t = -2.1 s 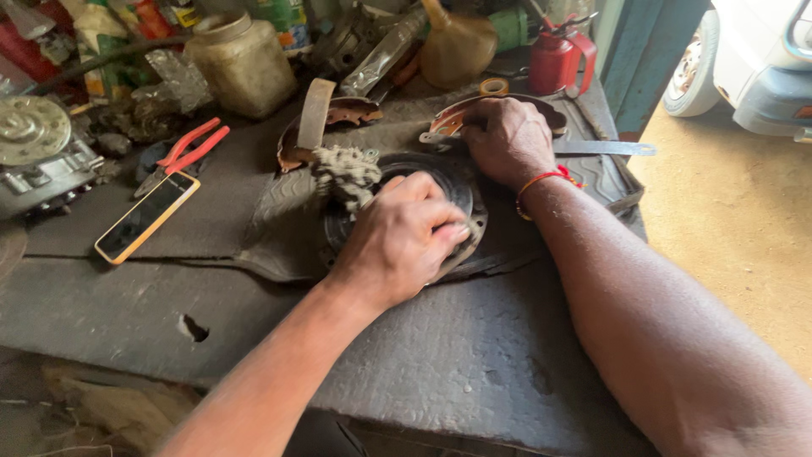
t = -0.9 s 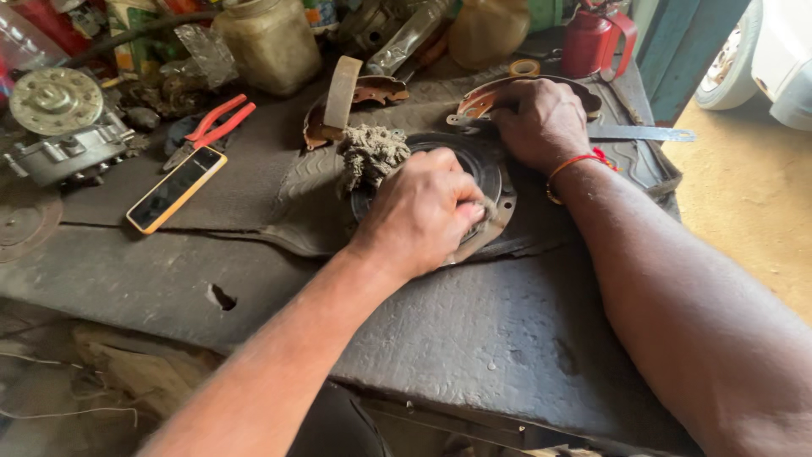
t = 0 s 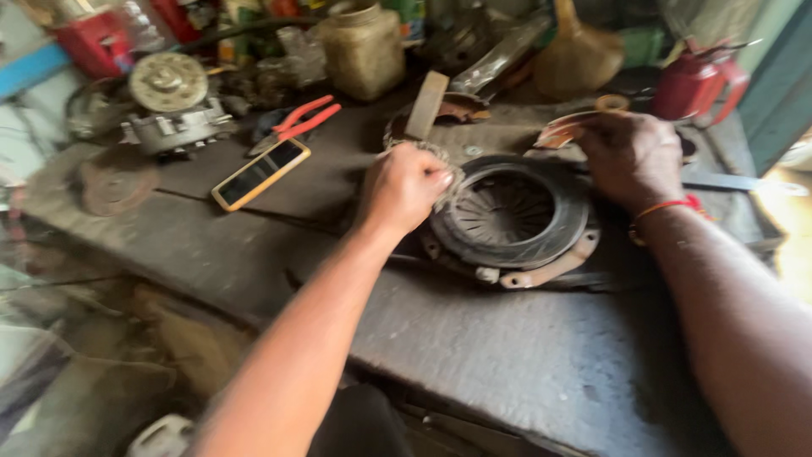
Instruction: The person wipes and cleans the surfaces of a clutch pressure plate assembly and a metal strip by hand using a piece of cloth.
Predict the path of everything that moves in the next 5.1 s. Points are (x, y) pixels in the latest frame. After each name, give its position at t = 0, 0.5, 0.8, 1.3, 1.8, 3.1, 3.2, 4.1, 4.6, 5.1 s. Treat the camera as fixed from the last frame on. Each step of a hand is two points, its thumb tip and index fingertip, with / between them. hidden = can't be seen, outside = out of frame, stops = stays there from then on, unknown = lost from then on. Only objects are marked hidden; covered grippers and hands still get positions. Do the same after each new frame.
dirty grey cloth rag: (447, 185) (459, 172) (467, 178) (411, 173) (404, 170) hidden hidden hidden hidden hidden
long flat metal strip: (672, 176) (648, 169) (655, 176) (659, 170) (666, 169) (676, 170) (665, 188) (639, 207) (646, 205) (612, 198)
left hand: (451, 174)/(445, 169) (457, 161)/(455, 157) (464, 179)/(465, 170) (416, 164)/(412, 161) (427, 164)/(422, 166) stops
right hand: (572, 135)/(578, 127) (569, 140)/(574, 127) (578, 140)/(583, 129) (583, 144)/(585, 127) (574, 153)/(577, 143) (530, 169)/(538, 159) (528, 168)/(527, 160) (487, 184)/(500, 174) (494, 184)/(508, 183) (472, 201)/(479, 193)

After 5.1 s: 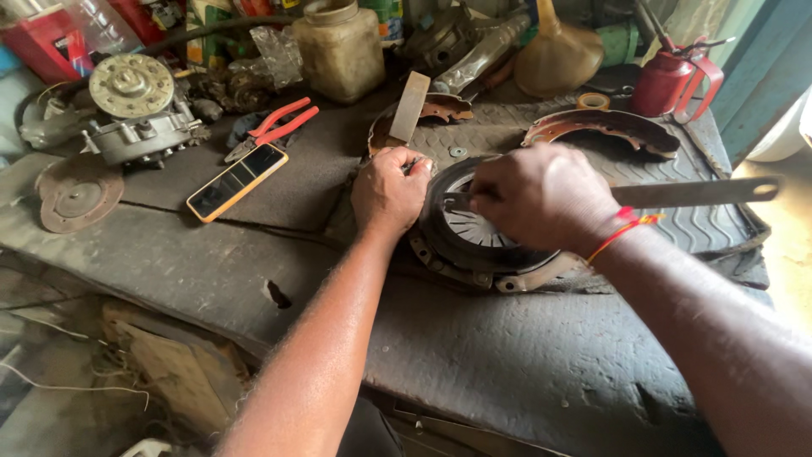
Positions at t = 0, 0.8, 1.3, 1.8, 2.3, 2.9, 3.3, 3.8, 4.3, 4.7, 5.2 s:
dirty grey cloth rag: hidden hidden hidden hidden (414, 173) (433, 172) (430, 177) (430, 178) (500, 194) (487, 194) (461, 223)
long flat metal strip: (617, 197) (729, 182) (737, 185) (721, 214) (701, 212) (694, 210) (697, 212) (695, 212) (690, 212) (692, 212) (684, 213)
left hand: (428, 162)/(422, 165) (429, 159)/(424, 161) (431, 161)/(425, 164) (430, 151)/(425, 146) (531, 162)/(522, 161) (537, 161)/(528, 165) (547, 169)/(537, 164) (538, 174)/(528, 170) (520, 158)/(512, 155) (512, 159)/(505, 156) (461, 211)/(439, 198)
right hand: (475, 200)/(481, 192) (571, 136)/(564, 122) (563, 153)/(554, 134) (577, 134)/(582, 133) (587, 142)/(593, 133) (586, 148)/(590, 138) (588, 145)/(590, 136) (585, 144)/(585, 136) (581, 148)/(582, 139) (581, 149)/(586, 141) (574, 149)/(581, 142)

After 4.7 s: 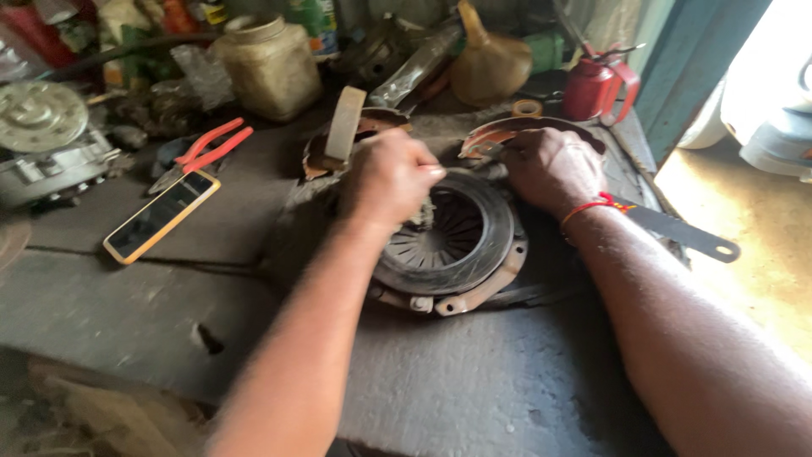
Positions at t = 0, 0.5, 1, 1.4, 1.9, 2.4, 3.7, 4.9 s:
dirty grey cloth rag: (419, 208) (389, 244) (358, 228) (384, 181) (481, 195) (456, 229) (297, 246) (324, 270)
left hand: (438, 172)/(432, 169) (387, 232)/(366, 219) (365, 233)/(351, 221) (391, 188)/(376, 179) (504, 244)/(492, 236) (458, 272)/(450, 256) (286, 202)/(272, 179) (339, 253)/(332, 247)
right hand: (505, 155)/(510, 146) (498, 155)/(506, 146) (499, 152)/(500, 141) (497, 152)/(504, 144) (497, 150)/(502, 142) (496, 150)/(503, 143) (493, 146)/(495, 135) (492, 143)/(483, 129)

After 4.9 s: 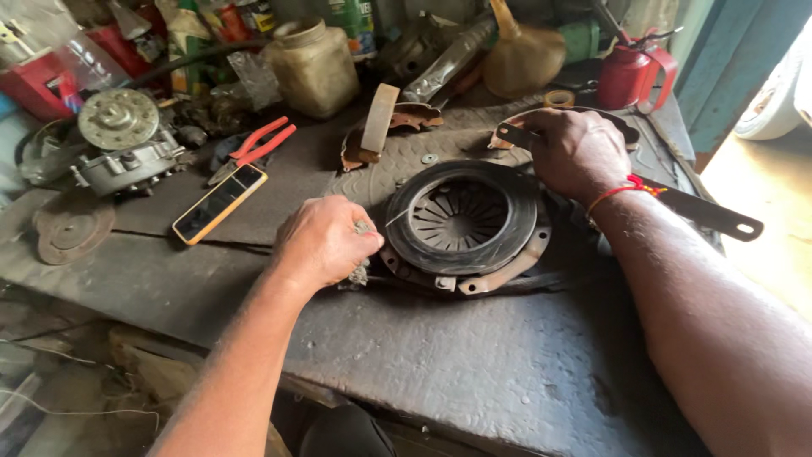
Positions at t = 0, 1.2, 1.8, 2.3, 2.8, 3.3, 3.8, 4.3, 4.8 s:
dirty grey cloth rag: (358, 254) (351, 258) (335, 83) (584, 181) (578, 226) (578, 226) (586, 238) (525, 258) (528, 237)
round clutch pressure plate: (462, 221) (462, 221) (462, 221) (462, 221) (469, 231) (428, 244) (430, 253) (439, 239) (436, 234)
left hand: (372, 240)/(366, 234) (368, 234)/(368, 228) (327, 38)/(337, 52) (622, 38)/(621, 56) (510, 262)/(486, 215) (497, 304)/(446, 270) (381, 176)/(376, 178) (417, 204)/(415, 180) (413, 203)/(414, 182)
right hand: (524, 134)/(515, 120) (520, 143)/(522, 127) (532, 123)/(511, 100) (573, 90)/(566, 89) (530, 125)/(530, 124) (529, 136)/(533, 122) (557, 178)/(557, 168) (509, 205)/(513, 194) (517, 232)/(520, 203)

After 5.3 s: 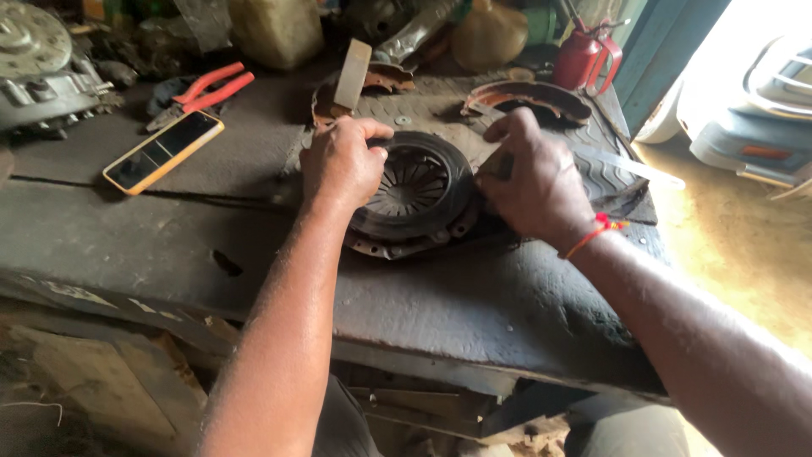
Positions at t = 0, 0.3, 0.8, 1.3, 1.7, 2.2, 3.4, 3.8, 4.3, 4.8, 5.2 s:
dirty grey cloth rag: (500, 168) (490, 202) (474, 208) (476, 218) (513, 190) (486, 198) (488, 189) (481, 197) (474, 219) (466, 240) (469, 214)
round clutch pressure plate: (403, 189) (403, 190) (403, 186) (406, 187) (400, 190) (402, 194) (400, 194) (393, 201) (396, 197) (399, 194) (399, 186)
left hand: (384, 152)/(388, 133) (384, 150)/(386, 134) (382, 148)/(386, 131) (383, 152)/(386, 134) (381, 152)/(387, 136) (396, 156)/(400, 133) (398, 157)/(403, 131) (397, 158)/(399, 143) (398, 158)/(399, 147) (398, 155)/(399, 142) (398, 150)/(397, 139)
right hand: (484, 177)/(493, 140) (478, 198)/(492, 165) (456, 224)/(473, 186) (463, 225)/(476, 194) (530, 157)/(533, 147) (480, 220)/(476, 213) (472, 165)/(474, 162) (477, 178)/(478, 170) (477, 220)/(470, 206) (448, 242)/(451, 239) (470, 214)/(466, 204)

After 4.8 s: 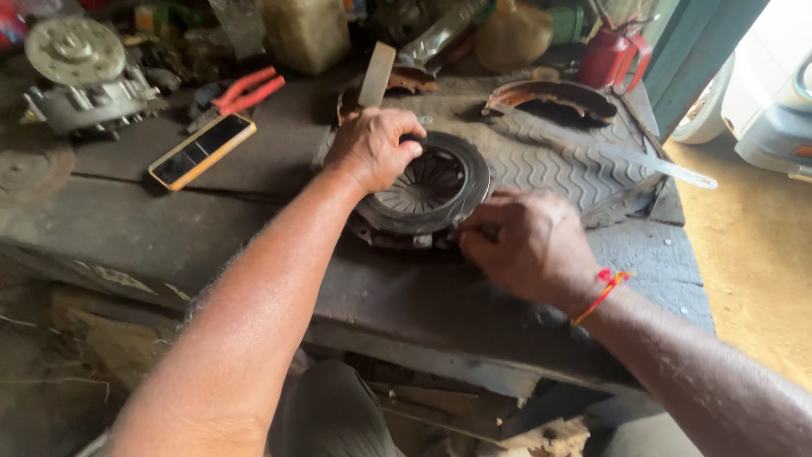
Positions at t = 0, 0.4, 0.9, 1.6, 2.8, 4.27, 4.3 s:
dirty grey cloth rag: (482, 231) (489, 203) (562, 140) (574, 154) (504, 159) (503, 187) (502, 191)
round clutch pressure plate: (420, 185) (420, 177) (423, 181) (453, 178) (421, 182) stops
left hand: (419, 146)/(420, 132) (419, 141)/(418, 130) (419, 143)/(426, 125) (512, 237)/(479, 196) (407, 163)/(405, 133) (373, 160)/(390, 141) (372, 160)/(389, 141)
right hand: (466, 234)/(470, 230) (490, 205)/(486, 194) (557, 149)/(566, 127) (585, 127)/(586, 121) (479, 135)/(479, 124) (495, 189)/(496, 184) (494, 194)/(496, 190)

